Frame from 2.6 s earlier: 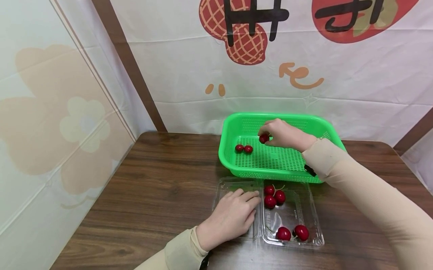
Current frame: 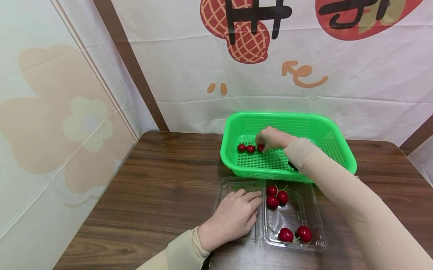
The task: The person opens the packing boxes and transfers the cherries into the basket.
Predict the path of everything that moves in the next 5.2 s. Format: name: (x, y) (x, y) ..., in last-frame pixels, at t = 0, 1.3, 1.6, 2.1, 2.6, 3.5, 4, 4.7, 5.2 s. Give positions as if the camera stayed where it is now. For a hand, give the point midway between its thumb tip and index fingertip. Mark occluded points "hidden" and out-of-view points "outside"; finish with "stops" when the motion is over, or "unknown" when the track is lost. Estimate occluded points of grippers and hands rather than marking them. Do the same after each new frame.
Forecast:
right hand: (251, 149) (248, 150) (247, 148) (250, 143) (255, 142) (268, 153) (277, 166) (281, 183) (279, 195)

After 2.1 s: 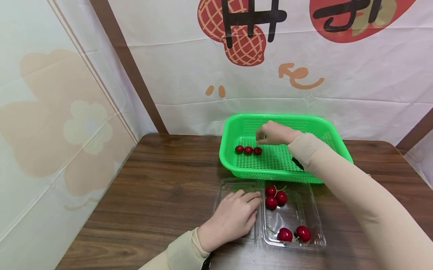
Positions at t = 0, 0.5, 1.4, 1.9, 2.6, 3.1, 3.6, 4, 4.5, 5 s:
right hand: (248, 144) (253, 143) (265, 154) (275, 166) (278, 182) (276, 195) (276, 207) (276, 219) (279, 231) (277, 234)

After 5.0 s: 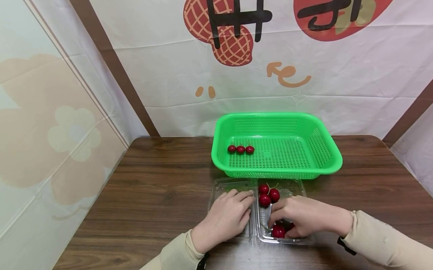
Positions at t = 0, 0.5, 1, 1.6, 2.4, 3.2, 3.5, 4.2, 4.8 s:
red cherry: (278, 232) (277, 231) (277, 231) (279, 224) (283, 213) (286, 200) (287, 196) (287, 187) (282, 175)
right hand: (269, 232) (269, 233) (269, 232) (270, 227) (273, 214) (275, 201) (275, 198) (276, 190) (273, 178)

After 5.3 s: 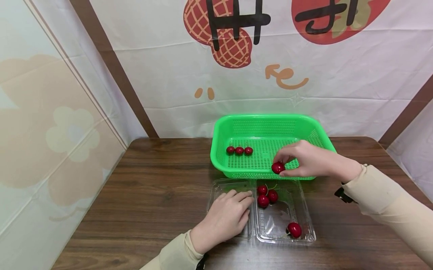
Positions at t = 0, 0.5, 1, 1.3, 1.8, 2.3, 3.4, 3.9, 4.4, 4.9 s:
red cherry: (278, 167) (275, 160) (271, 154) (268, 151) (264, 146) (261, 144) (258, 143) (258, 145) stops
right hand: (269, 171) (266, 164) (262, 158) (259, 155) (255, 150) (252, 148) (249, 145) (249, 147) stops

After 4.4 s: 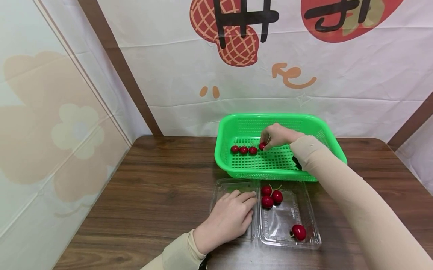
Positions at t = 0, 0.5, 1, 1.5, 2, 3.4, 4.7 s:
right hand: (253, 148) (254, 149) (253, 150) (252, 150) (253, 149) (259, 145) (264, 161)

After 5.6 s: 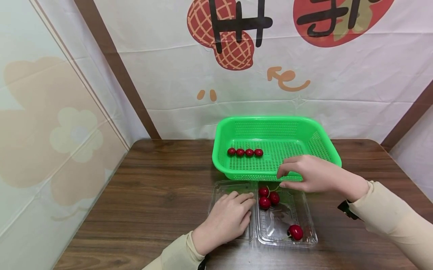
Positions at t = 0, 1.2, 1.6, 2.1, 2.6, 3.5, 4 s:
right hand: (271, 183) (277, 214) (278, 220) (283, 227) (284, 231) (280, 233) (280, 230)

